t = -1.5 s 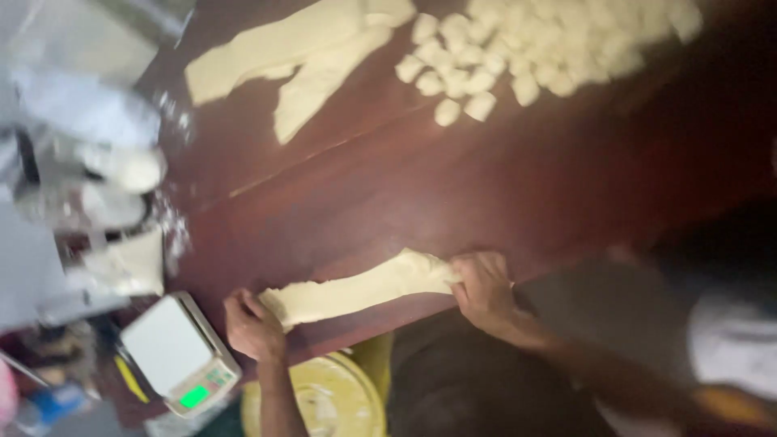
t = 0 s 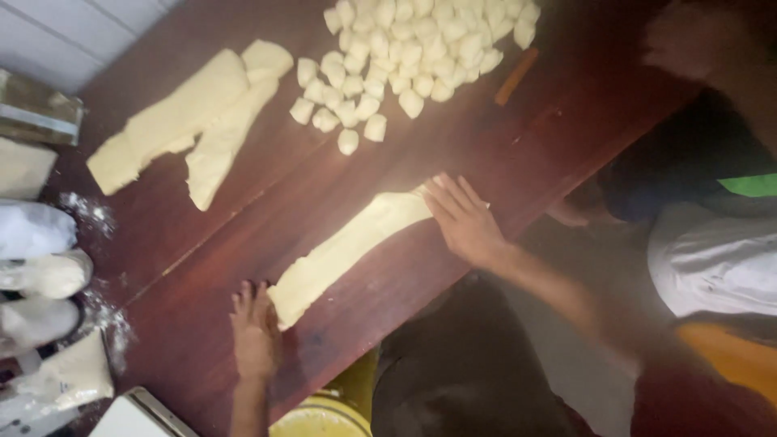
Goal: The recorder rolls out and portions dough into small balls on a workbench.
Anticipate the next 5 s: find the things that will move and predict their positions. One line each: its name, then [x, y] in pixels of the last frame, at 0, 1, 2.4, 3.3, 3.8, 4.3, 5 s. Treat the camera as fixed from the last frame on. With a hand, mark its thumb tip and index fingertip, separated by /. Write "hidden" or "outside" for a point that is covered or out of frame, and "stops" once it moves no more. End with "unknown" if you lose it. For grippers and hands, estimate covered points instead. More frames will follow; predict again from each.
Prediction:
long dough strip: [354, 240] [357, 225] [354, 233] [360, 242] [363, 236] [367, 240] [349, 240]
left hand: [274, 311]/[265, 289] [306, 285]/[284, 258] [329, 267]/[301, 246] [377, 259]/[365, 232] [386, 238]/[358, 207] [385, 242]/[360, 211] [410, 210]/[381, 174]
right hand: [445, 220]/[428, 195] [325, 267]/[304, 247] [334, 265]/[318, 231] [365, 227]/[378, 219] [355, 229]/[366, 208] [471, 202]/[472, 194] [420, 158]/[427, 133]

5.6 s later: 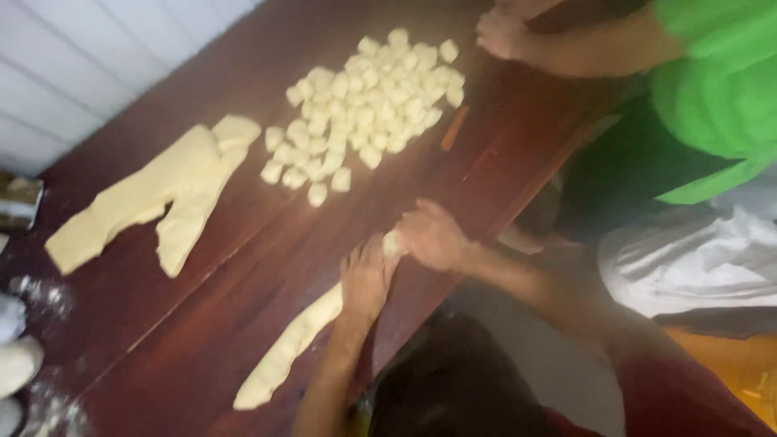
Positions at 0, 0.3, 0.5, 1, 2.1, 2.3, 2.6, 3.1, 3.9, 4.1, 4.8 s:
long dough strip: [336, 300] [330, 315] [344, 319] [337, 306] [349, 293] [356, 294] [363, 291] [343, 306] [360, 295] [347, 268] [333, 310]
left hand: [397, 258]/[377, 234] [395, 264]/[378, 250] [394, 265]/[375, 241] [405, 265]/[389, 255] [409, 254]/[392, 233] [421, 279]/[398, 246] [374, 302]/[344, 273] [350, 321]/[333, 299] [401, 273]/[368, 256] [372, 232]/[338, 211] [431, 285]/[418, 253]
right hand: [392, 246]/[392, 228] [373, 247]/[388, 242] [378, 253]/[382, 236] [382, 259]/[385, 243] [397, 249]/[400, 228] [403, 272]/[401, 237] [451, 262]/[443, 236] [456, 240]/[455, 230] [380, 259]/[378, 213] [354, 197]/[365, 152] [401, 290]/[395, 253]

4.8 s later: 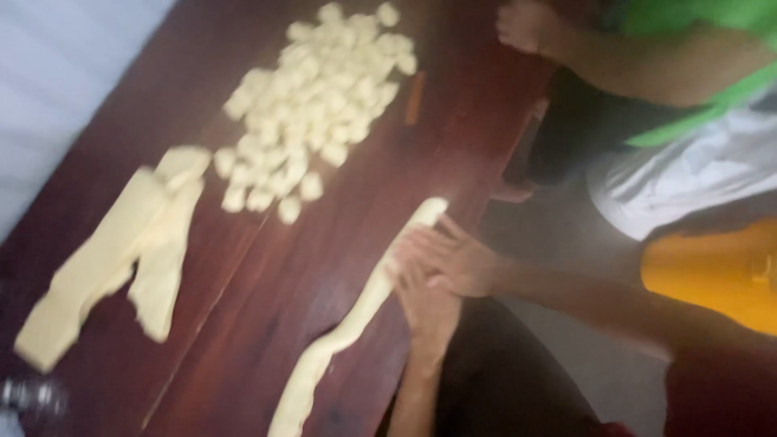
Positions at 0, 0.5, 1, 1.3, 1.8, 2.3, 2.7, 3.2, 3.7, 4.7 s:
long dough strip: [354, 324] [379, 247] [357, 241] [340, 216] [348, 279] [375, 217] [394, 245] [349, 277] [367, 270] [356, 266]
left hand: [449, 269]/[428, 240] [444, 207]/[392, 174] [393, 221]/[351, 205] [375, 186]/[336, 157] [401, 240]/[372, 216] [391, 212]/[349, 193] [462, 191]/[429, 164] [423, 217]/[401, 191] [421, 223]/[384, 202] [381, 213]/[368, 214]
right hand: [420, 283]/[403, 246] [416, 201]/[400, 151] [384, 217]/[375, 166] [372, 143]/[383, 83] [426, 227]/[430, 180] [414, 154]/[410, 108] [466, 178]/[470, 143] [477, 176]/[472, 165] [419, 127]/[436, 77] [467, 195]/[457, 156]

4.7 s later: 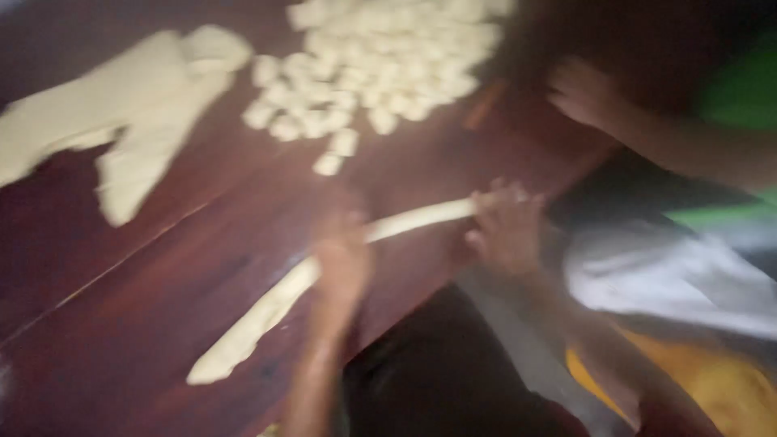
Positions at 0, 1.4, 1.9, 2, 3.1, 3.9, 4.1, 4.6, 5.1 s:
long dough strip: [328, 257] [276, 262] [211, 301] [238, 292] [179, 331] [235, 281] [194, 297] [220, 288] [236, 297]
left hand: [379, 223]/[365, 214] [215, 314]/[198, 301] [406, 256]/[398, 234] [421, 250]/[413, 239] [369, 315]/[366, 290] [315, 263]/[306, 230] [313, 236]/[283, 190] [408, 255]/[404, 237] [341, 267]/[339, 245]
right hand: [467, 235]/[477, 193] [421, 227]/[436, 208] [400, 248]/[409, 214] [418, 247]/[425, 226] [364, 266]/[366, 262] [356, 183]/[357, 144] [314, 265]/[295, 223] [383, 242]/[394, 229] [356, 205]/[366, 181]

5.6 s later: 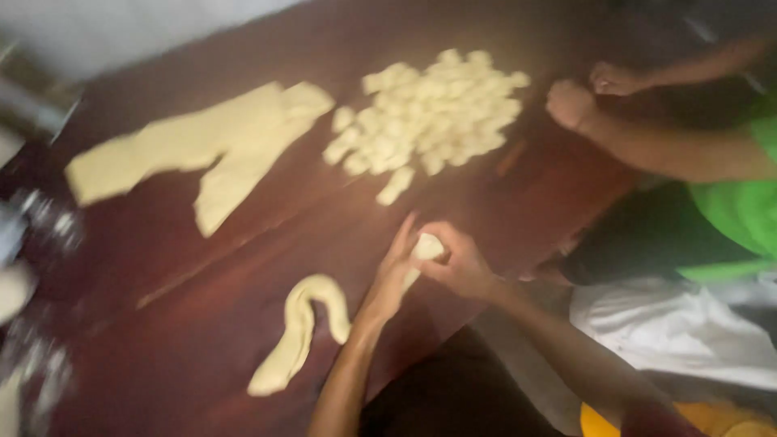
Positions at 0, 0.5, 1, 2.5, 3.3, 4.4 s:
long dough strip: [321, 286] [351, 274] [317, 277] [328, 307] [334, 328] [350, 302]
left hand: [419, 256]/[410, 220] [436, 280]/[437, 281] [370, 291]/[374, 283] [395, 281]/[390, 260] [434, 311]/[432, 305] [429, 295]/[417, 276]
right hand: [419, 263]/[419, 234] [419, 267]/[427, 256] [415, 231]/[426, 220] [428, 234]/[439, 211] [412, 275]/[415, 274] [413, 286]/[418, 273]

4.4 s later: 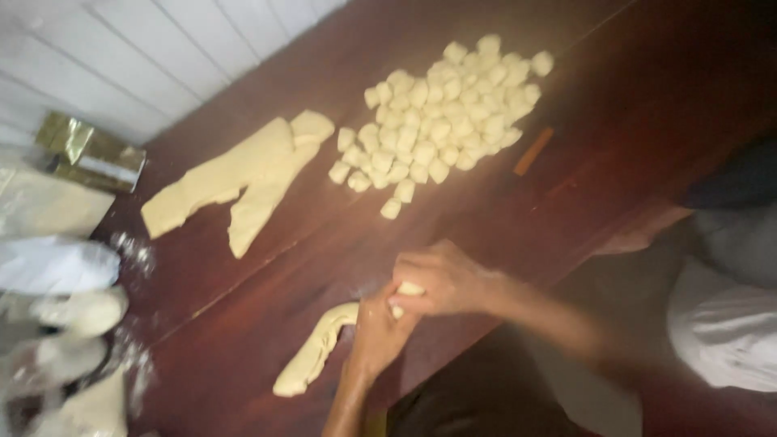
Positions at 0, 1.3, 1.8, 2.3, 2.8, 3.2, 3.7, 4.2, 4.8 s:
long dough strip: [335, 317] [332, 345] [267, 391] [326, 348] [306, 337] [295, 363] [335, 382] [307, 373] [343, 338]
small dough piece: hidden hidden hidden hidden hidden [420, 251] [371, 154] [342, 103] [342, 103]
left hand: [419, 310]/[411, 290] [404, 311]/[400, 287] [339, 356]/[341, 349] [352, 289]/[343, 266] [381, 289]/[370, 255] [384, 316]/[385, 307] [365, 312]/[370, 303] [361, 268]/[362, 241] [403, 312]/[394, 296]
right hand: [395, 303]/[400, 291] [381, 301]/[383, 288] [378, 283]/[395, 273] [375, 269]/[369, 238] [367, 280]/[358, 258] [375, 262]/[385, 256] [359, 167]/[366, 141] [369, 283]/[362, 256] [374, 311]/[383, 296]

